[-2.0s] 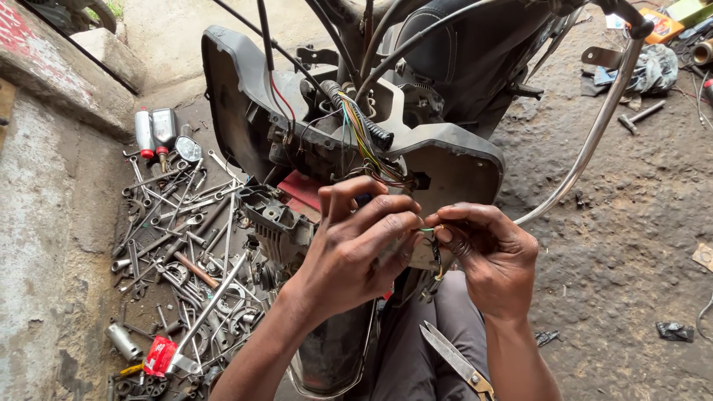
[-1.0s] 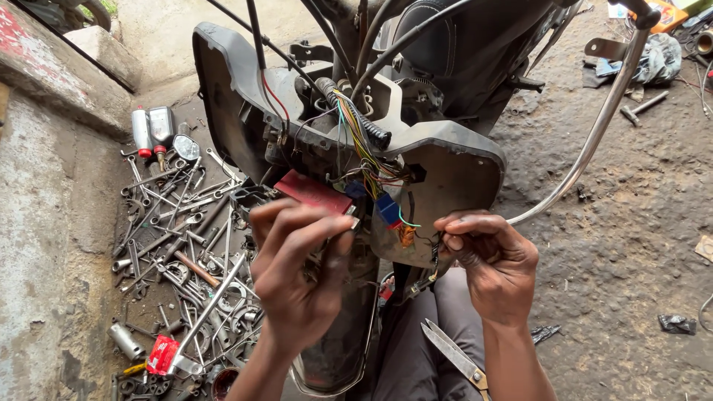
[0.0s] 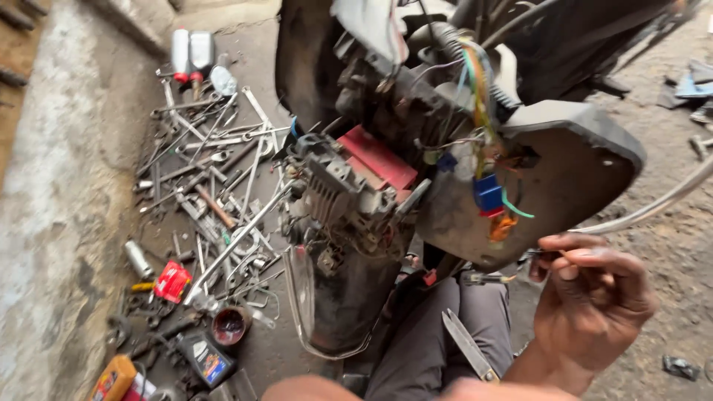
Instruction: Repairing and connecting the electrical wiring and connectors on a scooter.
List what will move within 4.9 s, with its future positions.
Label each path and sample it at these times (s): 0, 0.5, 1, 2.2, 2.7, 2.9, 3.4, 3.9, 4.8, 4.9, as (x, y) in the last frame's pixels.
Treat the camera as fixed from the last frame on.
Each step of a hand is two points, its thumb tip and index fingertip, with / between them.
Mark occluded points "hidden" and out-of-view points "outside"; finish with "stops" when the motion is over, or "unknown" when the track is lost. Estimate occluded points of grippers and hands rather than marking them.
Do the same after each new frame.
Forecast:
multicoloured wiring harness with blue and red connector: (488, 195) (465, 207) (464, 213) (458, 225) (446, 228) (448, 226) (447, 226) (445, 225) (443, 233) (442, 233)
left hand: (443, 367)/(452, 351) (437, 188)/(432, 171) (444, 179)/(449, 183) (451, 201)/(444, 185) (442, 201)/(441, 187) (439, 199)/(439, 187) (438, 197)/(440, 187) (436, 195)/(436, 185) (435, 201)/(434, 193) (435, 201)/(434, 194)
right hand: (563, 260)/(579, 259) (536, 268)/(546, 262) (542, 261)/(550, 257) (479, 274)/(523, 252) (532, 229)/(535, 218) (515, 241)/(522, 229) (488, 290)/(522, 276) (445, 295)/(490, 252) (477, 277)/(496, 262) (482, 276)/(503, 260)

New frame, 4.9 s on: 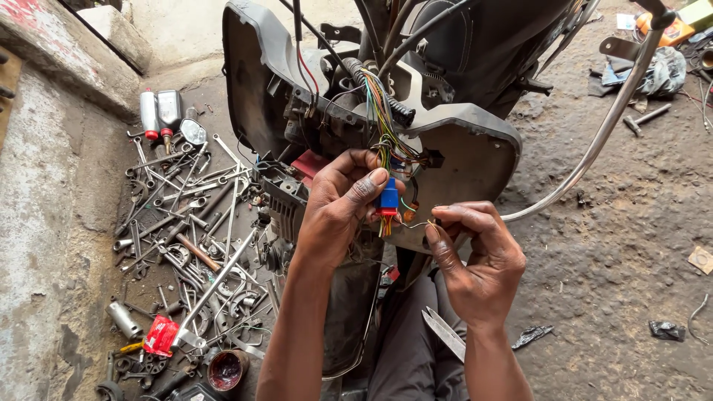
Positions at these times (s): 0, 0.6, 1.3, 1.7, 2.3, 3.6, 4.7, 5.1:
multicoloured wiring harness with blue and red connector: (389, 198) (387, 197) (387, 196) (388, 194) (386, 189) (400, 172) (394, 168) (395, 163)
left hand: (378, 171)/(379, 167) (376, 172)/(377, 168) (377, 171)/(376, 165) (379, 166)/(376, 163) (388, 159)/(377, 157) (416, 174)/(390, 159) (406, 166)/(383, 152) (405, 162)/(384, 151)
right hand: (428, 231)/(440, 213) (438, 227)/(451, 206) (438, 228)/(451, 204) (433, 226)/(447, 202) (418, 220)/(426, 197) (423, 211)/(427, 194) (433, 223)/(450, 190) (432, 225)/(451, 201)

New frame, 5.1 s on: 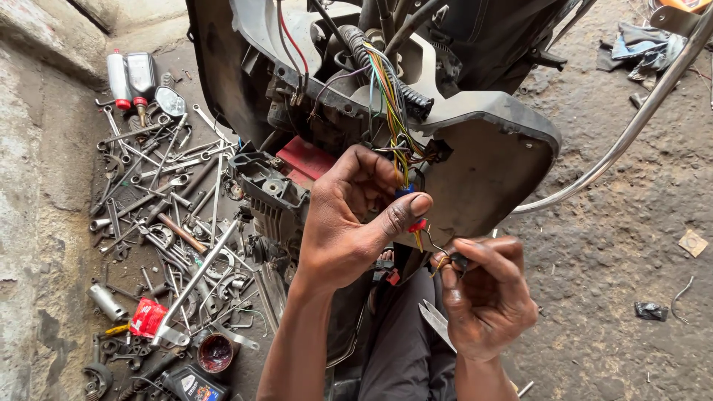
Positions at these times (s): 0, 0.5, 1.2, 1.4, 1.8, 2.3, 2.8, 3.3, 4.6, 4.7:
multicoloured wiring harness with blue and red connector: (408, 196) (402, 203) (392, 198) (408, 197) (400, 202) (406, 202) (408, 205) (409, 207) (420, 202) (418, 202)
left hand: (423, 202)/(396, 183) (445, 286)/(416, 259) (417, 294)/(410, 304) (402, 322)/(390, 333) (386, 289)/(367, 283) (394, 278)/(379, 271) (395, 274)/(380, 267) (396, 273)/(379, 264) (413, 202)/(398, 181) (423, 207)/(393, 183)
right hand: (449, 267)/(474, 242) (429, 260)/(443, 246) (427, 248)/(433, 247) (460, 234)/(465, 236) (439, 280)/(447, 269) (463, 272)/(466, 259) (477, 244)/(466, 237) (477, 243)/(460, 241) (472, 244)/(460, 230) (468, 241)/(458, 227)

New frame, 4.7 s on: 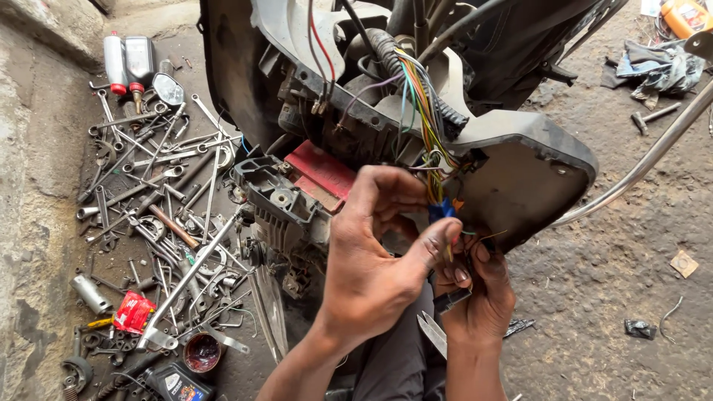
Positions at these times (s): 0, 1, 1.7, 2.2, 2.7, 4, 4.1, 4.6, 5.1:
left hand: (457, 223)/(425, 194) (448, 223)/(403, 210) (442, 223)/(405, 205) (436, 218)/(409, 201) (432, 216)/(405, 201) (440, 212)/(400, 195) (444, 214)/(400, 197) (451, 214)/(396, 202) (451, 214)/(398, 202)
right hand: (487, 256)/(477, 240) (454, 251)/(455, 226) (462, 258)/(474, 239) (458, 267)/(469, 250) (461, 265)/(472, 261) (445, 258)/(459, 239) (444, 257)/(459, 239) (444, 265)/(456, 239) (442, 257)/(458, 233)

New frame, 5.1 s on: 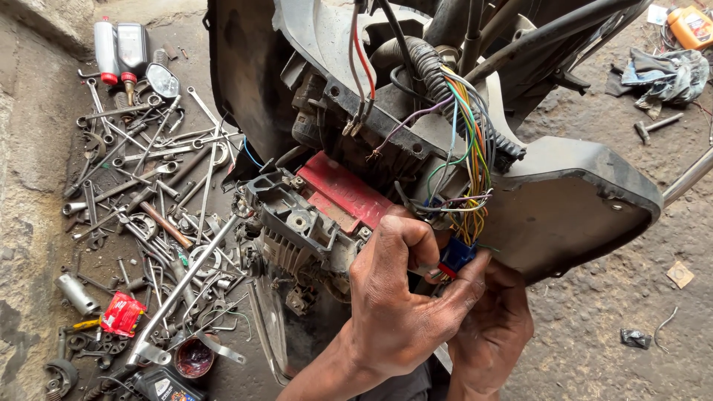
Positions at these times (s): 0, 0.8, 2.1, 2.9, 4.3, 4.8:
multicoloured wiring harness with blue and red connector: (457, 255) (455, 253) (453, 254) (461, 263) (451, 262) (410, 253)
left hand: (485, 262)/(429, 248) (462, 267)/(428, 249) (477, 271)/(457, 240) (458, 274)/(472, 235) (464, 291)/(458, 247) outside
right hand: (464, 295)/(479, 265) (458, 318)/(483, 290) (525, 365)/(517, 291) (510, 264)/(547, 247) (563, 391)/(569, 381) unknown

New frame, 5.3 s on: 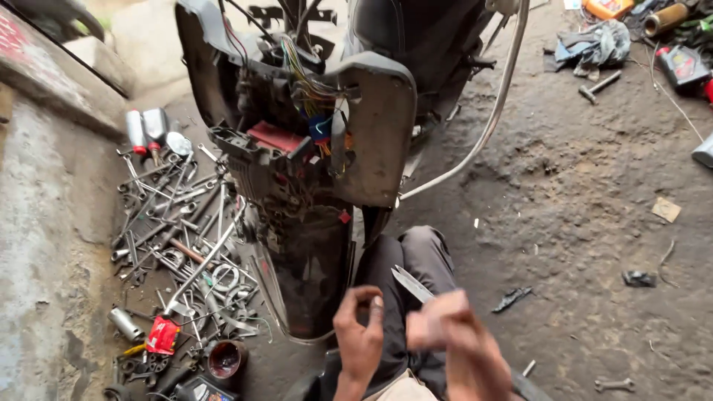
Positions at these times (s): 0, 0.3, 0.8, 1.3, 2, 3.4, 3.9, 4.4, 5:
steel scissors with brass handles: (416, 287) (421, 296) (453, 303) (480, 309) (551, 269) hidden hidden hidden hidden
short wire bundle with small bulb sockets and plug: hidden hidden hidden hidden hidden outside outside (464, 10) (611, 119)
left hand: (375, 295)/(374, 291) (372, 314)/(373, 310) (374, 315)/(374, 311) (361, 326)/(362, 320) (391, 80)/(388, 57) unknown

